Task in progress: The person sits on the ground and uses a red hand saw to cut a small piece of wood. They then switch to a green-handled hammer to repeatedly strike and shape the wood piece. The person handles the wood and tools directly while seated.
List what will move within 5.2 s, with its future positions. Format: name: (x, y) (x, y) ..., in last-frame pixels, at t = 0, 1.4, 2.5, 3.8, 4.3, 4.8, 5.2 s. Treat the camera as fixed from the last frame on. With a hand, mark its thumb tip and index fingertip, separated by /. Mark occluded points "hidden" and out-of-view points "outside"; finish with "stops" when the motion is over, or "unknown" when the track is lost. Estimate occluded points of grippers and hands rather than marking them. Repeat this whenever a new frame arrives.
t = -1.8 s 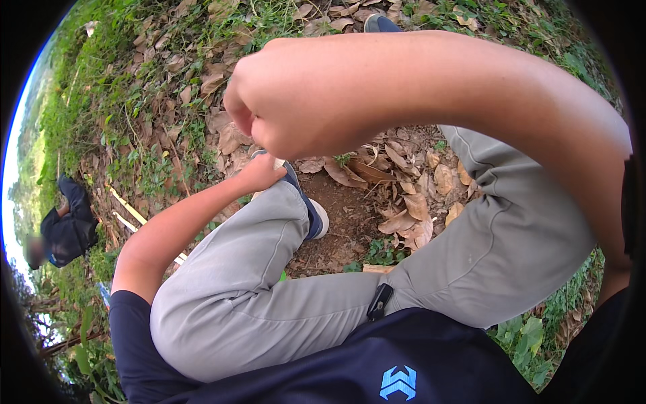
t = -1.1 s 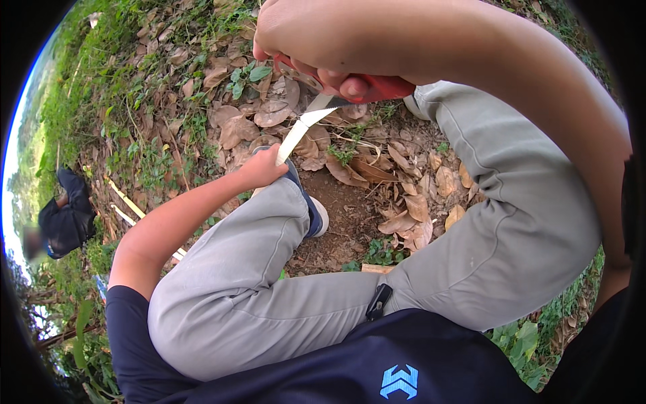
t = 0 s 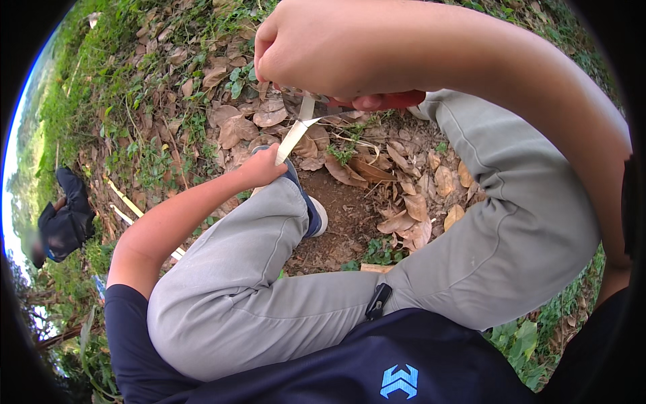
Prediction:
red-handled hand saw: (358, 101) (273, 65) (275, 72) (285, 56) (286, 43) (274, 6) (313, 2)
long pale bamboo strip: (260, 186) (246, 197) (203, 220) (198, 219) stops
wood block with short bamboo slat: (311, 119) (311, 119) (311, 119) (311, 119) (324, 96) (322, 80) (295, 85)
left hand: (283, 168)/(276, 154) (273, 171)/(265, 159) (256, 151)/(257, 123) (292, 119)/(305, 110) (317, 126)/(310, 109) (297, 114)/(297, 99) (276, 117)/(280, 115)
right hand: (323, 100)/(341, 97) (284, 82)/(278, 89) (308, 75)/(279, 86) (307, 69)/(293, 65) (324, 44)/(305, 46) (283, 62)/(333, 34) (338, 7)/(322, 11)

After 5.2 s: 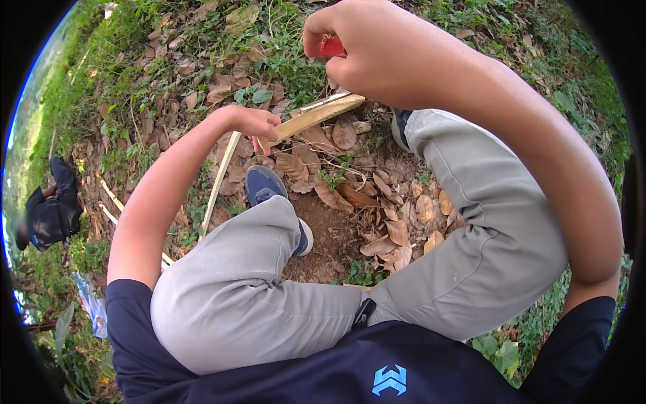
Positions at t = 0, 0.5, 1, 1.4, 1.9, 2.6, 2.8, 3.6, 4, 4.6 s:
red-handled hand saw: (329, 47) (316, 46) (323, 41) (334, 16) (320, 2) (346, 63) (334, 92) (323, 187) (319, 182) (322, 171)
wood block with short bamboo slat: (308, 118) (317, 123) (320, 111) (319, 105) (274, 92) (232, 146) (231, 153) (254, 160) (264, 158) (272, 157)
left hand: (274, 139)/(277, 138) (288, 159)/(277, 148) (285, 142)/(273, 131) (281, 144)/(273, 142) (272, 135)/(265, 124) (223, 182)/(220, 181) (235, 190)/(231, 193) (254, 204)/(252, 208) (260, 205)/(258, 205) (262, 205)/(259, 203)
right hand: (349, 56)/(334, 55) (345, 60)/(333, 63) (350, 61)/(335, 64) (339, 30)/(330, 29) (345, 4)/(332, 1) (449, 68)/(377, 17) (418, 118)/(389, 73) (340, 274)/(327, 264) (328, 264)/(319, 255) (329, 243)/(322, 233)

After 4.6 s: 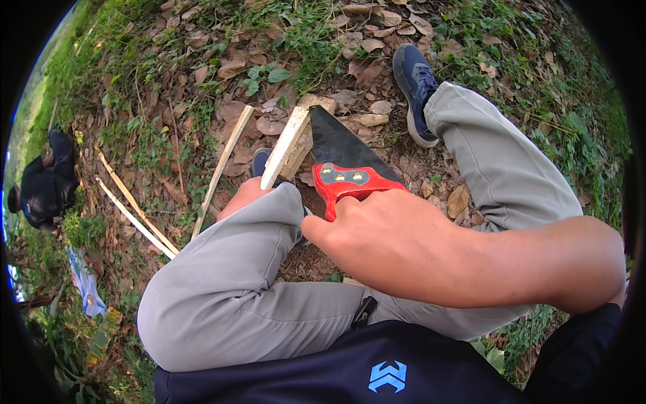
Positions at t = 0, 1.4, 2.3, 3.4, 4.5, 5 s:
red-handled hand saw: (343, 164) (343, 46) (254, 81) stops
wood block with short bamboo slat: (293, 143) (261, 131) (197, 163) hidden (352, 122) (356, 102)
small blue-handled tool: hidden hidden hidden hidden (211, 367) (218, 338)
left hand: (268, 190)/(265, 187) (211, 152)/(216, 136) (162, 203)/(160, 178) (162, 53)/(112, 56) (118, 262)/(115, 259) (228, 331)/(228, 331)
right hand: (350, 244)/(343, 233) (409, 72)/(384, 62) (375, 85)/(355, 56) unknown

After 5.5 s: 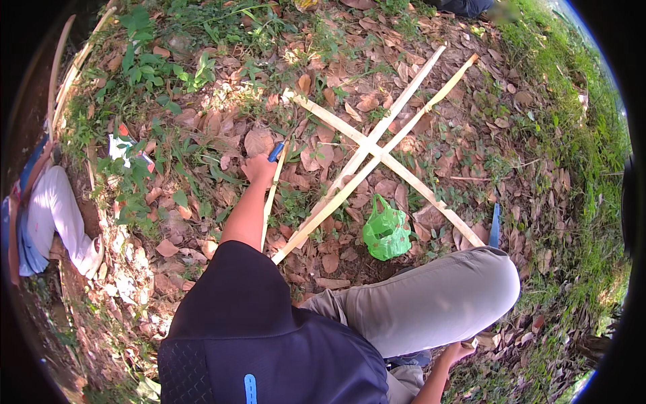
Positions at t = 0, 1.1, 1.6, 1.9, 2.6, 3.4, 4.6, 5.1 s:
red-handled hand saw: (495, 227) (495, 227) (495, 227) (495, 227) (495, 227) (495, 227) (495, 227) (517, 279)
wood block with short bamboo slat: (468, 343) hidden hidden (469, 307) (546, 322) (488, 335) (461, 315) (467, 335)
small blue-handled tool: (277, 150) (72, 205) (56, 226) hidden hidden hidden hidden hidden
left hand: (273, 165)/(269, 163) (72, 211)/(85, 212) (56, 234)/(66, 232) (67, 201)/(76, 199) (540, 141)/(543, 133) (478, 349)/(508, 339) (458, 323)/(487, 325) (451, 331)/(481, 332)
right hand: (461, 331)/(471, 339) (472, 292)/(484, 309) (476, 294)/(484, 307) (471, 300)/(484, 314) (528, 324)/(553, 323) (455, 334)/(486, 327) (462, 301)/(470, 292) (541, 317)/(538, 316)

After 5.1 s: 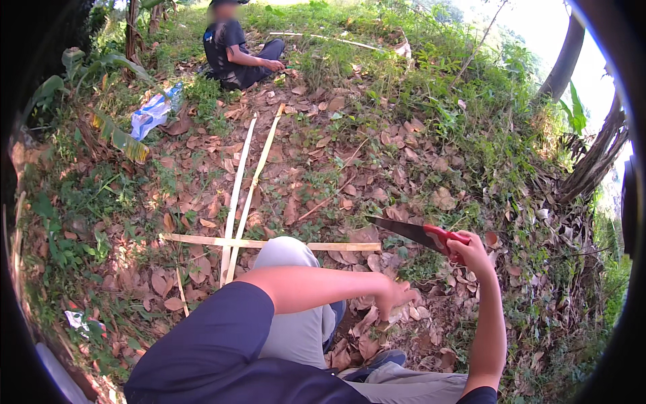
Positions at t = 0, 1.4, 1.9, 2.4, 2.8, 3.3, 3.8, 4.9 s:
red-handled hand saw: (419, 234) (384, 34) (344, 79) stops
wood block with short bamboo slat: (400, 311) (402, 328) (401, 327) (407, 321) (407, 316) (405, 319) (406, 319) (410, 315)
green and black handled hammer: (307, 106) (307, 106) (307, 106) (307, 106) (307, 106) (307, 106) (307, 106) (346, 190)
left hand: (378, 320)/(415, 299) (387, 335)/(430, 317) (384, 333)/(429, 316) (389, 332)/(429, 304) (396, 330)/(426, 294) (387, 229)/(395, 207) (298, 179)/(297, 166) (352, 200)/(343, 199)
right hand: (450, 241)/(449, 243) (386, 39)/(381, 13) (429, 147)/(410, 132) (422, 305)/(429, 283) (407, 305)/(422, 286) (420, 307)/(425, 293) (427, 308)/(430, 295) (419, 319)/(422, 299)

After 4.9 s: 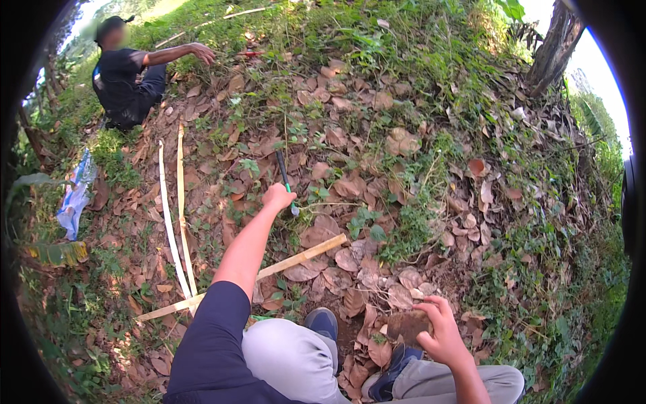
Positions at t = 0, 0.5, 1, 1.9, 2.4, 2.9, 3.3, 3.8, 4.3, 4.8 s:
wood block with short bamboo slat: (410, 326) (408, 326) (388, 337) (398, 333) (398, 333) (400, 320) (399, 350) (409, 343) (404, 290) (400, 275)
green and black handled hammer: (286, 182) (267, 143) (377, 207) (417, 281) (453, 282) (467, 289) (522, 270) (476, 270) (444, 306) (447, 279)
left hand: (294, 194)/(284, 196) (277, 161)/(275, 172) (399, 246)/(378, 250) (418, 306)/(413, 299) (417, 299)/(411, 297) (403, 314)/(415, 274) (370, 362)/(424, 326) (402, 358)/(410, 331) (416, 288)/(389, 266) (402, 274)/(388, 243)
right hand: (422, 334)/(419, 307) (414, 329)/(414, 303) (382, 330)/(389, 311) (418, 330)/(453, 276) (457, 297)/(466, 287) (489, 281)/(496, 276) (554, 273)/(551, 274) (498, 273)/(500, 268) (453, 307)/(460, 295) (448, 293)/(453, 285)

